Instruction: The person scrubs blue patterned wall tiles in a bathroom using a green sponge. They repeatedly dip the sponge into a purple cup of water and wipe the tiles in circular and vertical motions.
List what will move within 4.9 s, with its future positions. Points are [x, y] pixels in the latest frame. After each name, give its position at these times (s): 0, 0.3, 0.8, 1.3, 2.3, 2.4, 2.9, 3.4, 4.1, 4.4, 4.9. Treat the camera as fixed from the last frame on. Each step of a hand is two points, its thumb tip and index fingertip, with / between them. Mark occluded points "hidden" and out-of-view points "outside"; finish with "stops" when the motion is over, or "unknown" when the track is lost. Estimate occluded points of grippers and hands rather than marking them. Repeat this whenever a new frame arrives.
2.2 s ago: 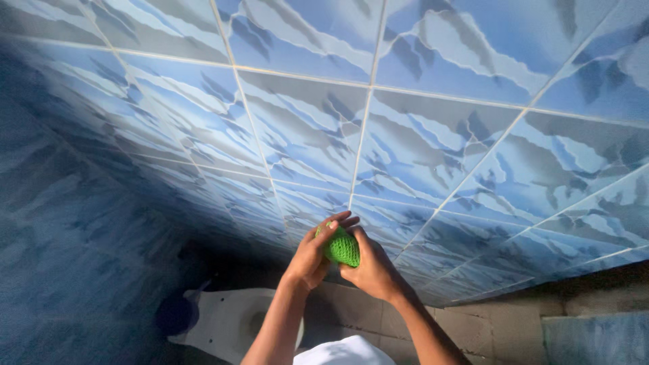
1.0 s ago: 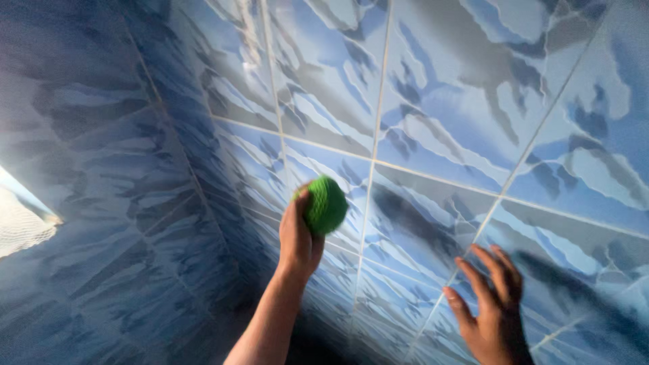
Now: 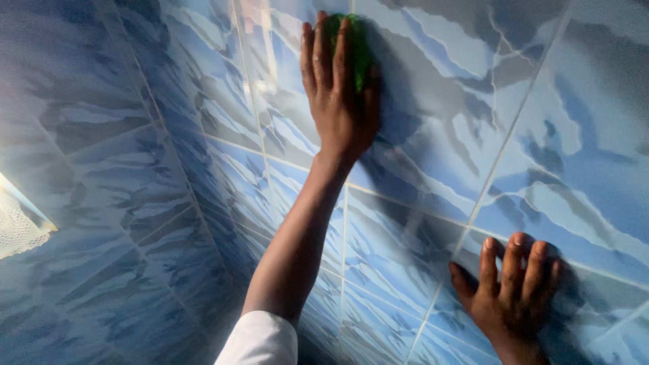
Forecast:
green knitted sponge: [347, 51] [512, 90] outside [638, 205] [206, 117] [218, 129] [388, 169] outside [570, 300] [361, 209] [214, 162]
left hand: [368, 64]/[343, 25] [548, 112]/[538, 56] outside outside [223, 124]/[193, 103] [237, 132]/[206, 114] [420, 184]/[398, 149] outside [562, 331]/[608, 313] [362, 225]/[369, 203] [220, 171]/[208, 151]
right hand: [451, 267]/[490, 237] [449, 267]/[480, 239] [433, 309]/[446, 272] [442, 299]/[468, 262] [414, 266]/[436, 241] [414, 265]/[438, 240] [430, 279]/[451, 252] [431, 363]/[439, 322] outside/[468, 348] [429, 323]/[437, 302] [392, 277]/[407, 257]

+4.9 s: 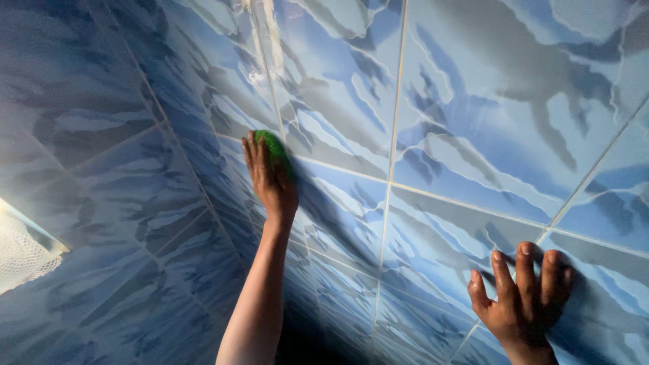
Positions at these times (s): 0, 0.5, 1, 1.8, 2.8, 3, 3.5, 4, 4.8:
green knitted sponge: [269, 150] [341, 191] [576, 276] outside [293, 194] [304, 218] [409, 318] [475, 362] [359, 216]
left hand: [275, 160]/[262, 139] [359, 196]/[332, 176] [607, 305]/[613, 266] outside [306, 201]/[289, 182] [315, 222]/[296, 208] [390, 306]/[402, 286] [435, 335]/[447, 309] [336, 201]/[347, 189]
right hand: [474, 272]/[495, 251] [480, 280]/[502, 259] [599, 364]/[618, 342] outside [456, 299]/[488, 271] [455, 303]/[487, 272] [446, 351]/[450, 314] [461, 359]/[486, 335] [498, 305]/[531, 266]

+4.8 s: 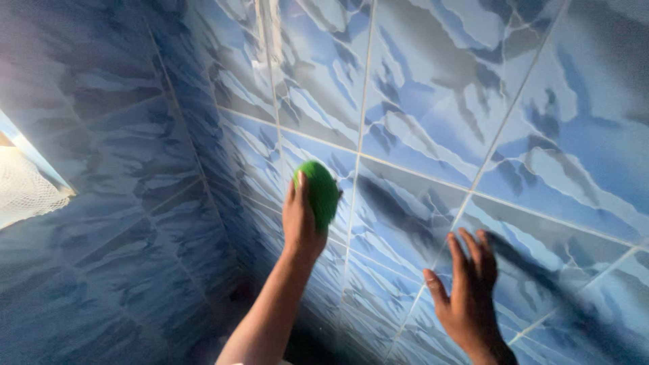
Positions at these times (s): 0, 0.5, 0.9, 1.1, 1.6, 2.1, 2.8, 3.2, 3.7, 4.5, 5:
green knitted sponge: [317, 195] [221, 4] [302, 4] [362, 13] outside outside [385, 85] [254, 65] [312, 119] outside [520, 233]
left hand: [297, 179]/[310, 171] [234, 14]/outside [317, 20]/outside [374, 33]/outside outside outside [396, 103]/[392, 68] [265, 78]/[252, 50] [332, 129]/[306, 103] outside [513, 254]/[546, 238]
right hand: [426, 273]/[453, 239] [434, 246]/[470, 218] [441, 246]/[479, 221] [448, 249]/[483, 225] [437, 259]/[462, 228] [461, 276]/[485, 239] [426, 243]/[458, 213] [411, 239]/[446, 215] [415, 243]/[450, 218] [470, 306]/[506, 279] [460, 314]/[495, 288]

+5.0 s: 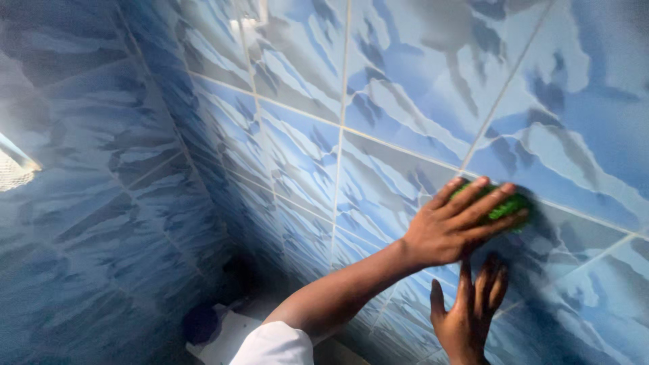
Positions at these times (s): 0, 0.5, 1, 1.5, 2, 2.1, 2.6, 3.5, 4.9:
green knitted sponge: [494, 206] [241, 110] [304, 176] [518, 258] [526, 325] [484, 299] [314, 219] outside outside
left hand: [486, 227]/[519, 211] [254, 122]/[241, 99] [319, 185]/[302, 163] [518, 276]/[535, 255] [522, 346]/[554, 334] [472, 313]/[501, 305] [323, 227]/[315, 209] outside outside
right hand: [433, 283]/[467, 259] [401, 273]/[420, 252] [405, 282]/[423, 258] [492, 327]/[512, 317] [508, 364]/[535, 354] [478, 351]/[499, 338] [383, 299]/[395, 284] [399, 216]/[428, 187] [426, 300]/[446, 262]

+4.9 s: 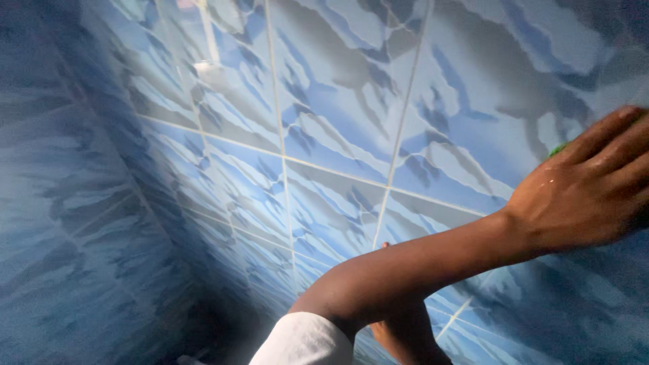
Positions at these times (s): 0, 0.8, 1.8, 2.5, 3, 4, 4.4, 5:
green knitted sponge: [598, 162] [206, 44] [389, 102] [450, 195] [218, 140] [353, 198] [488, 257] outside
left hand: outside [233, 64]/[201, 30] [423, 128]/[389, 89] [449, 220]/[469, 194] [236, 152]/[214, 128] [376, 215]/[353, 184] [483, 274]/[514, 256] [408, 363]/[421, 351]
right hand: [370, 303]/[382, 263] [358, 250]/[383, 218] [380, 257]/[400, 218] [382, 307]/[392, 274] [357, 271]/[388, 234] [369, 289]/[399, 251] [443, 346]/[477, 322] outside

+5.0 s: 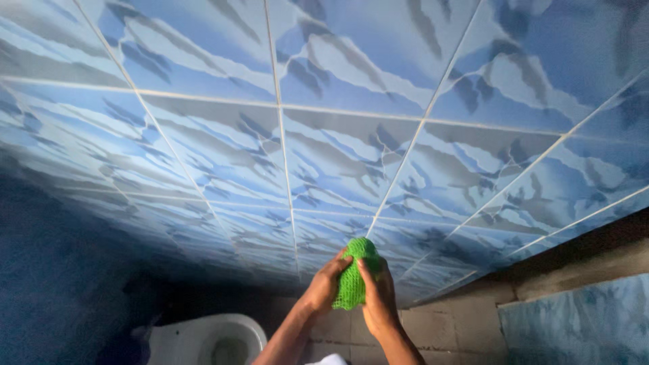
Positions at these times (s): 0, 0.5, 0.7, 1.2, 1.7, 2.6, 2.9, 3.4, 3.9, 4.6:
green knitted sponge: [356, 274] [305, 250] [300, 257] [265, 278] outside outside outside [435, 26] outside outside
left hand: [348, 255]/[357, 241] [299, 259]/[302, 247] [291, 264]/[295, 253] [248, 259]/[275, 238] outside outside outside [433, 62]/[475, 28] outside outside
right hand: [364, 264]/[362, 257] [335, 240]/[327, 236] [317, 248]/[321, 228] [266, 272]/[273, 249] [275, 178]/[289, 142] [286, 153]/[307, 111] [290, 152]/[305, 109] [309, 178]/[317, 132] [269, 163]/[276, 125] [264, 164]/[269, 131]

